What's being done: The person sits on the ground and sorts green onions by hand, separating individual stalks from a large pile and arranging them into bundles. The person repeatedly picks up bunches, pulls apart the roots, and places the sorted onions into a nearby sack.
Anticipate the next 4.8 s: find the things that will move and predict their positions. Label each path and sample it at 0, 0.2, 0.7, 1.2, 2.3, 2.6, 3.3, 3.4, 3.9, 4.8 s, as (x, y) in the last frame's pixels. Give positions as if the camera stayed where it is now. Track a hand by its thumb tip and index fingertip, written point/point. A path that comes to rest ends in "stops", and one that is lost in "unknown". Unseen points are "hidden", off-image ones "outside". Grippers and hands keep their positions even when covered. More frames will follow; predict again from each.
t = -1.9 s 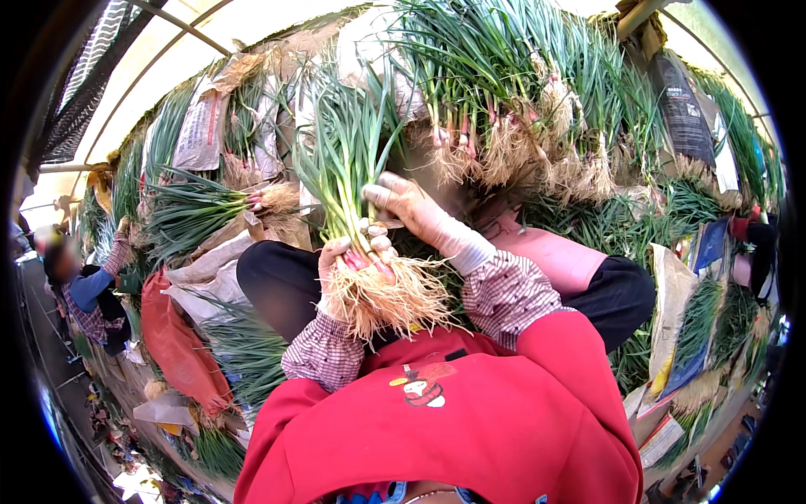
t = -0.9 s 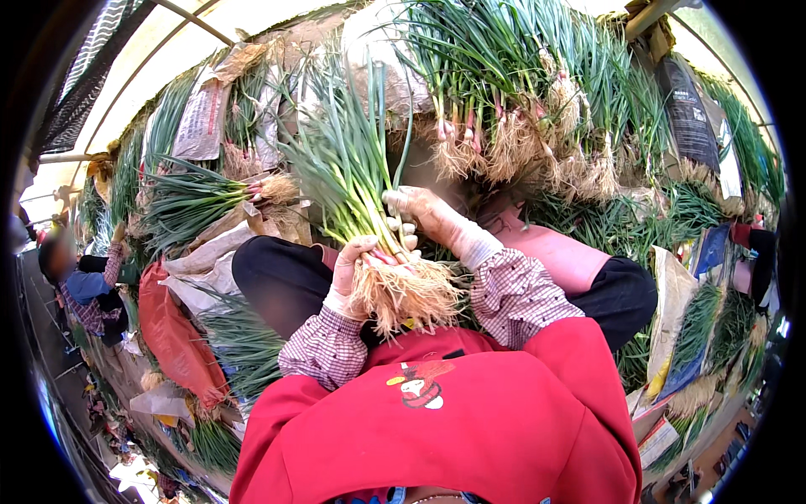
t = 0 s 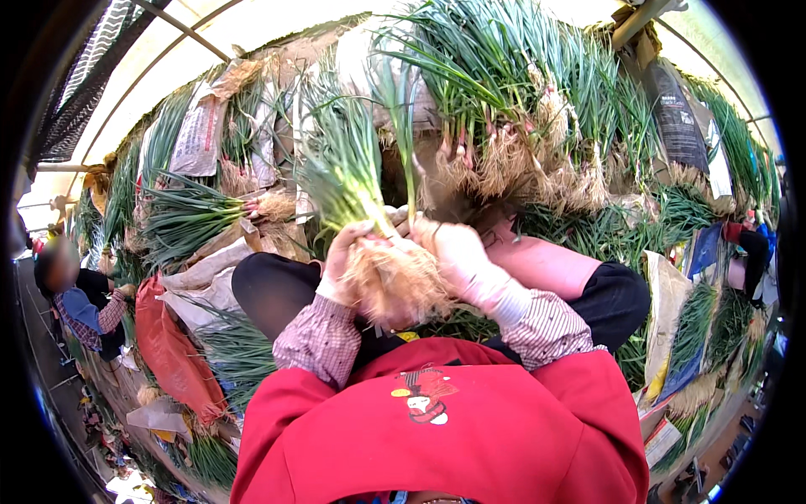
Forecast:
bunch of green onions: (359, 208) (369, 213) (364, 220) (312, 232) (355, 241) (325, 231) (388, 216) (373, 224) (358, 233) (351, 207)
single green onion stalk: hidden (417, 144) (411, 139) (396, 144) (384, 203) (354, 190) hidden hidden hidden hidden
left hand: (362, 226)/(389, 210) (375, 227)/(395, 215) (363, 239)/(393, 224) (303, 256)/(343, 207) (351, 259)/(374, 245) (316, 258)/(351, 221) (402, 245)/(428, 233) (383, 252)/(406, 240) (357, 260)/(381, 244) (349, 239)/(388, 208)
right hand: (418, 238)/(420, 226) (481, 231)/(482, 231) (434, 159)/(438, 162) (453, 256)/(459, 252) (436, 229)/(451, 231) (486, 173)/(495, 147) (426, 204)/(432, 190) (462, 173)/(463, 182) (433, 197)/(428, 196) (433, 151)/(448, 154)

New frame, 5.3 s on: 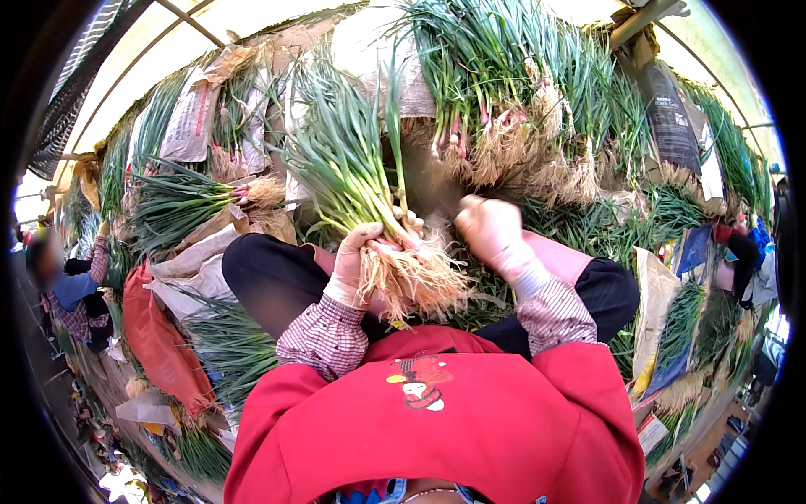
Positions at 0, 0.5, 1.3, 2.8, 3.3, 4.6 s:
bunch of green onions: (369, 208) (340, 219) (321, 228) (303, 234) (284, 241) (409, 171)
left hand: (372, 225)/(398, 210) (337, 238)/(362, 222) (303, 247)/(338, 218) (279, 266)/(313, 237) (255, 309)/(285, 262) (434, 214)/(442, 218)
right hand: (464, 211)/(471, 209) (466, 141)/(458, 141) (366, 211)/(373, 204) (397, 166)/(394, 167) (421, 174)/(417, 182) (428, 273)/(417, 249)

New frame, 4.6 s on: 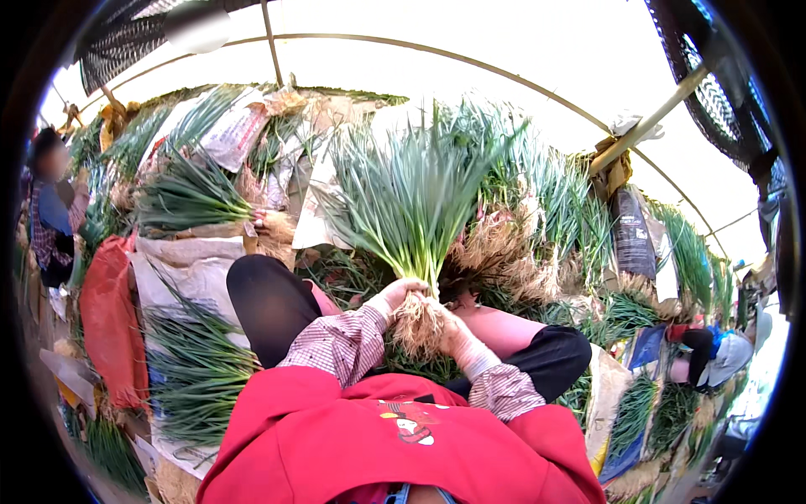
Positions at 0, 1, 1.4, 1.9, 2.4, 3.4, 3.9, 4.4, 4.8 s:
bunch of green onions: (413, 239) (409, 260) (408, 261) (398, 261) (308, 279) (291, 319) (325, 318) (312, 268) (127, 303)
left hand: (422, 282)/(428, 286) (424, 310)/(428, 301) (419, 314)/(422, 311) (411, 319)/(414, 312) (274, 383)/(281, 367) (274, 409)/(278, 388) (329, 349)/(349, 344) (306, 261)/(320, 253) (82, 311)/(88, 286)
right hand: (413, 321)/(405, 303) (437, 177)/(444, 178) (446, 179)/(446, 181) (539, 187)/(540, 170) (562, 164)/(564, 170) (458, 211)/(455, 210) (449, 231)/(438, 193) (369, 304)/(343, 275) (370, 230)/(349, 212)

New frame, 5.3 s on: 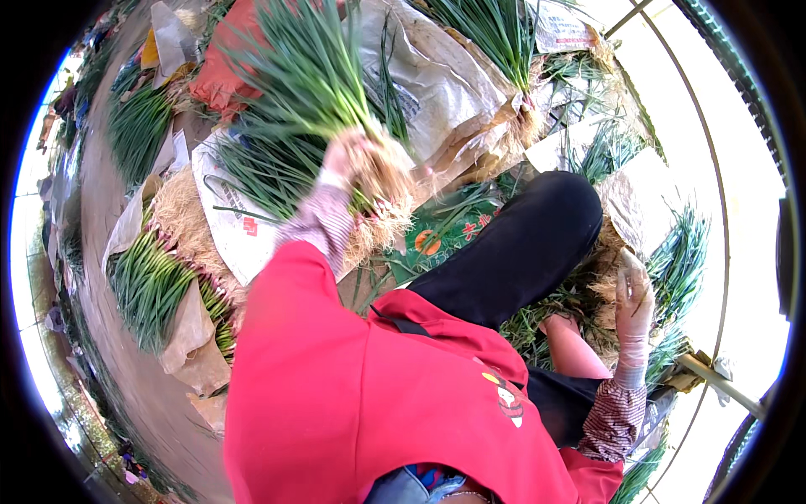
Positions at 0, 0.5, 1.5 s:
bunch of green onions: (330, 101) (385, 125) (385, 125)
left hand: (359, 132)/(365, 129) (370, 183)/(372, 183) (629, 271)/(628, 268)
right hand: (622, 276)/(626, 254) (604, 314)/(612, 291) (629, 275)/(624, 278)

